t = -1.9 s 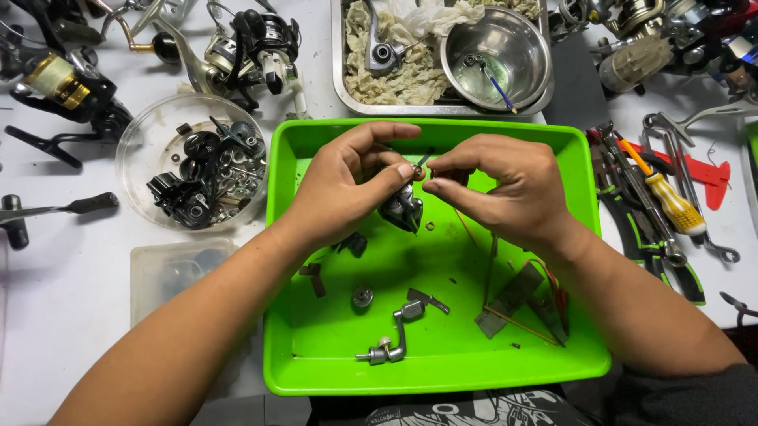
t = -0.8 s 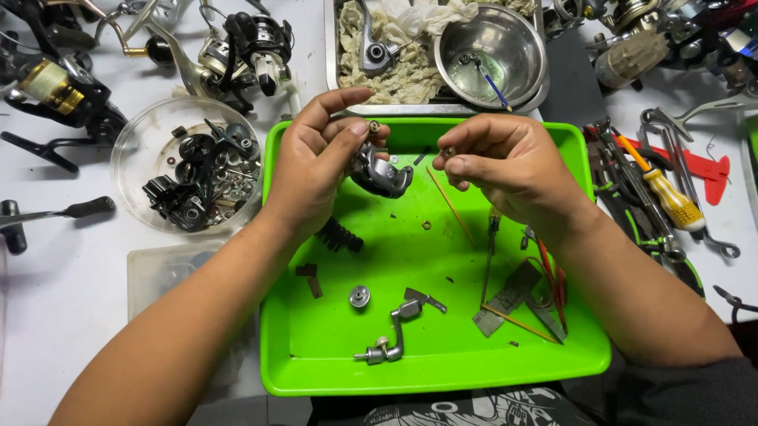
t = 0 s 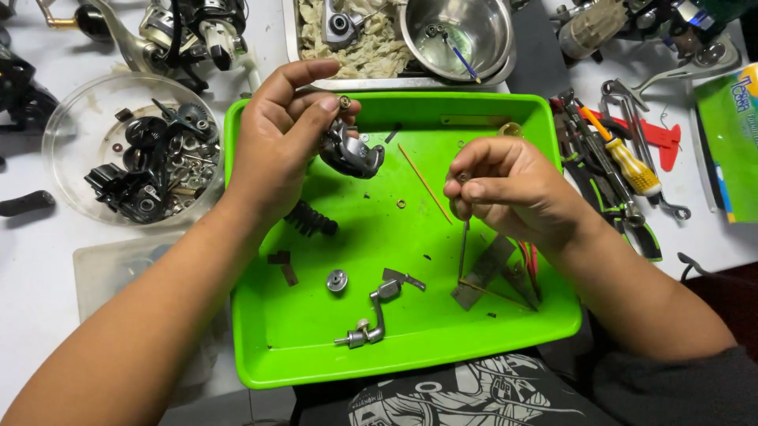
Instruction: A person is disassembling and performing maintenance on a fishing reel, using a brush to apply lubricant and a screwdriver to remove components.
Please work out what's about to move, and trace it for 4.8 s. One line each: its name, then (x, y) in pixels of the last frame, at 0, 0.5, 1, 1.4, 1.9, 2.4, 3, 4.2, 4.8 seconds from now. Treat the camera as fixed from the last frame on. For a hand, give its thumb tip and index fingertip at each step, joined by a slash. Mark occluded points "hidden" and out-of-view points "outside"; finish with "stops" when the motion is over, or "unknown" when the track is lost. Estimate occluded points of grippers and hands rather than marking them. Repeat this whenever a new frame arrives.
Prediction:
dark gray reel rotor with wire bail: (351, 151) (349, 152) (350, 152) (352, 153) (358, 165) (381, 173) (389, 178) (379, 185) (380, 188)
small metal roller bushing: (463, 180) (457, 173) (456, 173) (456, 175) (449, 173) (390, 132) (391, 139) (394, 144) (394, 149)
left hand: (334, 106)/(335, 70) (333, 104)/(332, 70) (334, 105)/(332, 69) (335, 105)/(333, 69) (353, 118)/(352, 89) (374, 143)/(368, 124) (384, 155)/(379, 139) (381, 151)/(375, 147) (387, 157)/(377, 153)
right hand: (469, 194)/(457, 170) (462, 189)/(452, 168) (462, 187)/(451, 169) (461, 189)/(450, 171) (451, 188)/(443, 168) (392, 136)/(395, 117) (387, 151)/(388, 131) (392, 150)/(398, 137) (390, 158)/(396, 143)

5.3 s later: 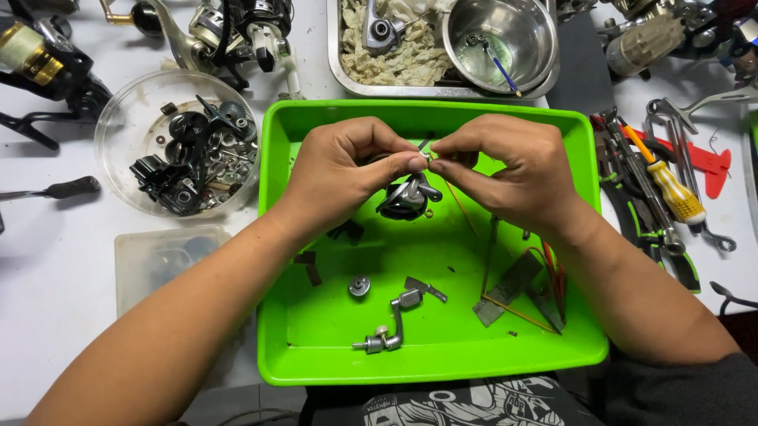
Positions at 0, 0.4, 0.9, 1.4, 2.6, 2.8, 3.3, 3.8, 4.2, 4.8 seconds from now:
dark gray reel rotor with wire bail: (406, 196) (406, 196) (407, 192) (427, 197) (407, 192) (409, 192) (406, 189) (405, 191) (422, 167) (413, 146)
small metal roller bushing: (431, 156) (429, 159) (431, 154) (430, 158) (431, 180) (431, 179) (431, 178) (432, 181) (414, 150) (397, 120)
thin yellow wooden stick: (456, 200) (456, 200) (456, 200) (456, 200) (456, 200) (456, 200) (456, 200) (456, 200) (456, 200) (445, 174)
left hand: (421, 163)/(410, 160) (422, 165)/(415, 163) (418, 154)/(417, 155) (432, 176)/(428, 164) (430, 191)/(425, 183) (429, 192)/(426, 183) (430, 188)/(423, 182) (433, 190)/(424, 183) (415, 159)/(413, 152) (390, 133)/(405, 119)
right hand: (425, 165)/(434, 149) (426, 166)/(433, 154) (431, 157)/(440, 153) (430, 169)/(441, 155) (429, 188)/(438, 179) (427, 186)/(434, 180) (432, 176)/(444, 176) (430, 185)/(442, 178) (453, 142)/(466, 121) (490, 210)/(462, 191)

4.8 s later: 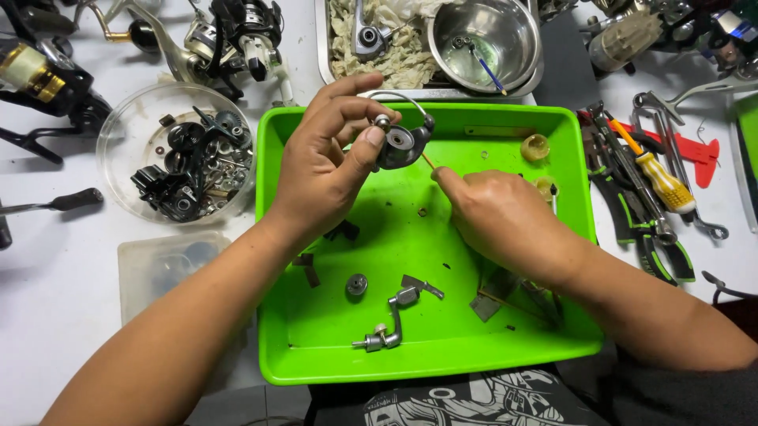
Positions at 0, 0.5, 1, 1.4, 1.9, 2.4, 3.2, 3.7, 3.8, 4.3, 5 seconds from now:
dark gray reel rotor with wire bail: (399, 144) (409, 162) (411, 171) (407, 176) stops
small metal roller bushing: (383, 121) (417, 172) (425, 179) stops
thin yellow wooden stick: (436, 173) (532, 119) (552, 163) (532, 171) (528, 172) (529, 176) (521, 183) (528, 180) (527, 183) stops
left hand: (376, 133)/(390, 120) (411, 183)/(420, 164) (420, 190)/(427, 172) (420, 190)/(431, 173) (421, 191)/(428, 176) stops
right hand: (482, 206)/(454, 188) (517, 151)/(517, 156) (483, 182)/(514, 163) (465, 186)/(491, 172) (463, 189)/(491, 175) (463, 189)/(489, 178) (454, 188)/(478, 183) (464, 187)/(489, 179) (463, 189)/(487, 181) (454, 189)/(474, 186) (458, 188)/(481, 184)

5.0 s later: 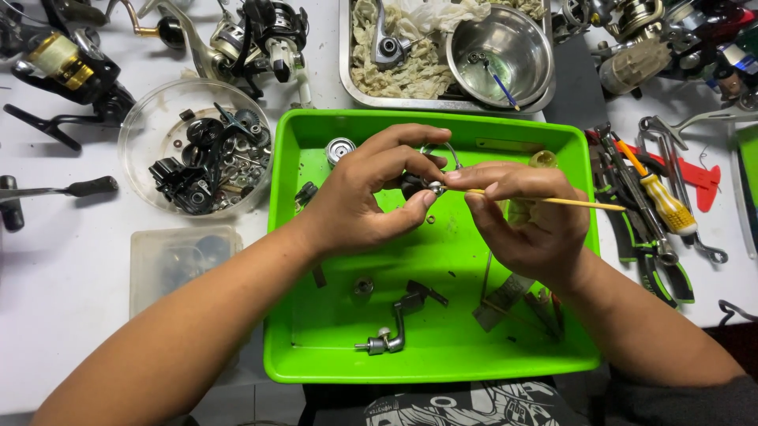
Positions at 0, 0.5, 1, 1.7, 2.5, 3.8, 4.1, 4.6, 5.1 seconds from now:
dark gray reel rotor with wire bail: (417, 182) (417, 183) (417, 184) (416, 183) (417, 183) (410, 155) (413, 152) (422, 169) (423, 170)
small metal roller bushing: (436, 187) (436, 188) (436, 189) (434, 189) (434, 191) (406, 135) (408, 132) (429, 156) (439, 159)
thin yellow wooden stick: (534, 198) (530, 200) (533, 200) (530, 205) (538, 203) (441, 167) (455, 160) (455, 167) (454, 177)
left hand: (431, 196)/(438, 184) (432, 196)/(434, 185) (432, 197)/(436, 185) (431, 198)/(435, 186) (428, 198)/(435, 186) (403, 143)/(408, 131) (403, 141)/(407, 128) (415, 159)/(428, 145) (418, 162)/(434, 148)
right hand: (470, 197)/(494, 194) (462, 199)/(485, 196) (467, 199)/(493, 198) (462, 200)/(486, 199) (468, 201)/(494, 198) (448, 199)/(437, 163) (463, 191)/(452, 154) (432, 177)/(433, 154) (439, 162)/(447, 154)

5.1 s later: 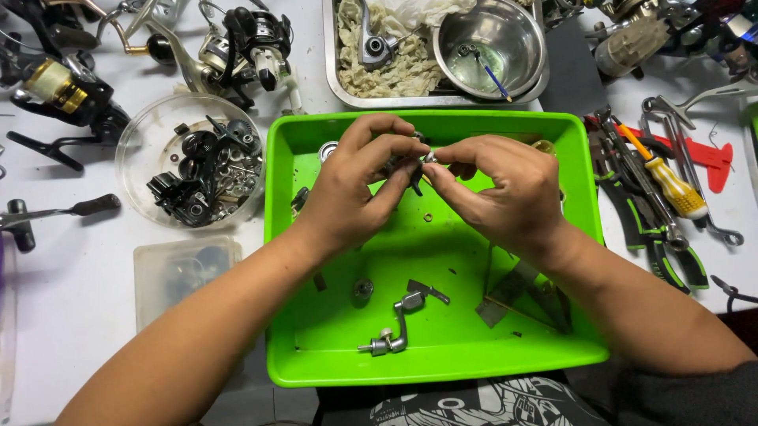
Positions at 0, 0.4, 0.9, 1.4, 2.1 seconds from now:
dark gray reel rotor with wire bail: (413, 169) (406, 162) (406, 162) (413, 180) (421, 193)
small metal roller bushing: (430, 157) (437, 166) (441, 156) (458, 143) (455, 155)
left hand: (409, 162)/(423, 147) (400, 151)/(413, 138) (390, 138)/(401, 127) (411, 152)/(417, 145) (421, 166)/(423, 160)
right hand: (430, 161)/(438, 152) (435, 162)/(445, 161) (447, 165)/(445, 145) (456, 156)/(460, 136) (450, 168)/(458, 147)

